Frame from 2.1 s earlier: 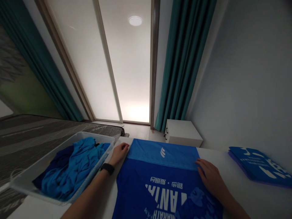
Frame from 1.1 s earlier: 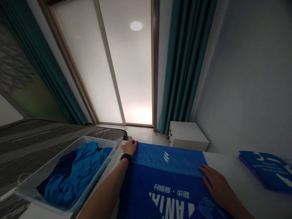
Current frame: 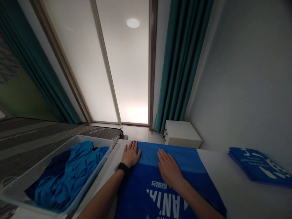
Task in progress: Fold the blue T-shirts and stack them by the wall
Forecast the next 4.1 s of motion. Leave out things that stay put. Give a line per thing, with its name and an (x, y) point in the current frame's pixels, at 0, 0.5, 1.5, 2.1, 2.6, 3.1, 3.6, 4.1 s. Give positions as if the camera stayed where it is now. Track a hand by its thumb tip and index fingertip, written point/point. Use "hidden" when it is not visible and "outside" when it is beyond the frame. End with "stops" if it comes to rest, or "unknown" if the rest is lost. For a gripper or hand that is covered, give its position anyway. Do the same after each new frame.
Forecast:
left hand: (141, 150)/(138, 142) (138, 150)/(138, 142) (139, 149)/(137, 141) (135, 143)/(135, 139) (134, 141)/(135, 141) (133, 141)/(135, 141) (134, 140)/(134, 139) (131, 140)/(130, 142)
right hand: (160, 162)/(158, 152) (140, 150)/(142, 143) (175, 151)/(176, 144) (192, 150)/(192, 145) (195, 149)/(193, 149) (196, 149)/(192, 147) (195, 147)/(194, 146) (203, 149)/(200, 148)

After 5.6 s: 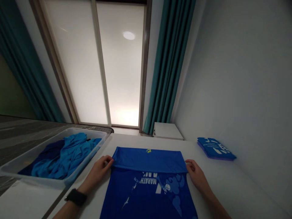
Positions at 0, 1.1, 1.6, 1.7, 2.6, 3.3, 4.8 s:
left hand: (115, 160)/(113, 163) (112, 159)/(112, 159) (109, 161)/(111, 161) (107, 161)/(110, 162) (107, 162)/(110, 166) (115, 150)/(113, 155) unknown
right hand: (186, 164)/(185, 163) (187, 170)/(185, 167) (151, 177)/(147, 176) (137, 177)/(132, 178) (112, 166)/(111, 167) (125, 160)/(122, 157) (159, 169)/(155, 172)

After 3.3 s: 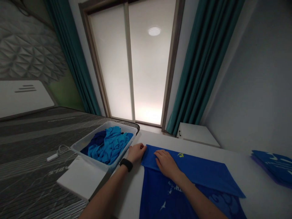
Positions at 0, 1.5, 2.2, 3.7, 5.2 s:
right hand: (157, 158)/(153, 154) (197, 177)/(192, 179) (198, 183)/(195, 185) (211, 187)/(208, 188) (225, 163)/(218, 157)

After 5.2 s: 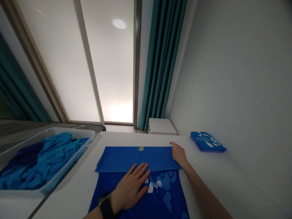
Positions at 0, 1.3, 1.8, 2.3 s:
blue marathon T-shirt with white lettering: (140, 182) (141, 176) (141, 172) (141, 173)
left hand: (147, 188)/(153, 171) (129, 153)/(130, 144) (124, 149)/(124, 142) (118, 149)/(117, 141)
right hand: (174, 147)/(170, 143) (150, 154)/(152, 145) (155, 152)/(157, 143) (162, 150)/(164, 142)

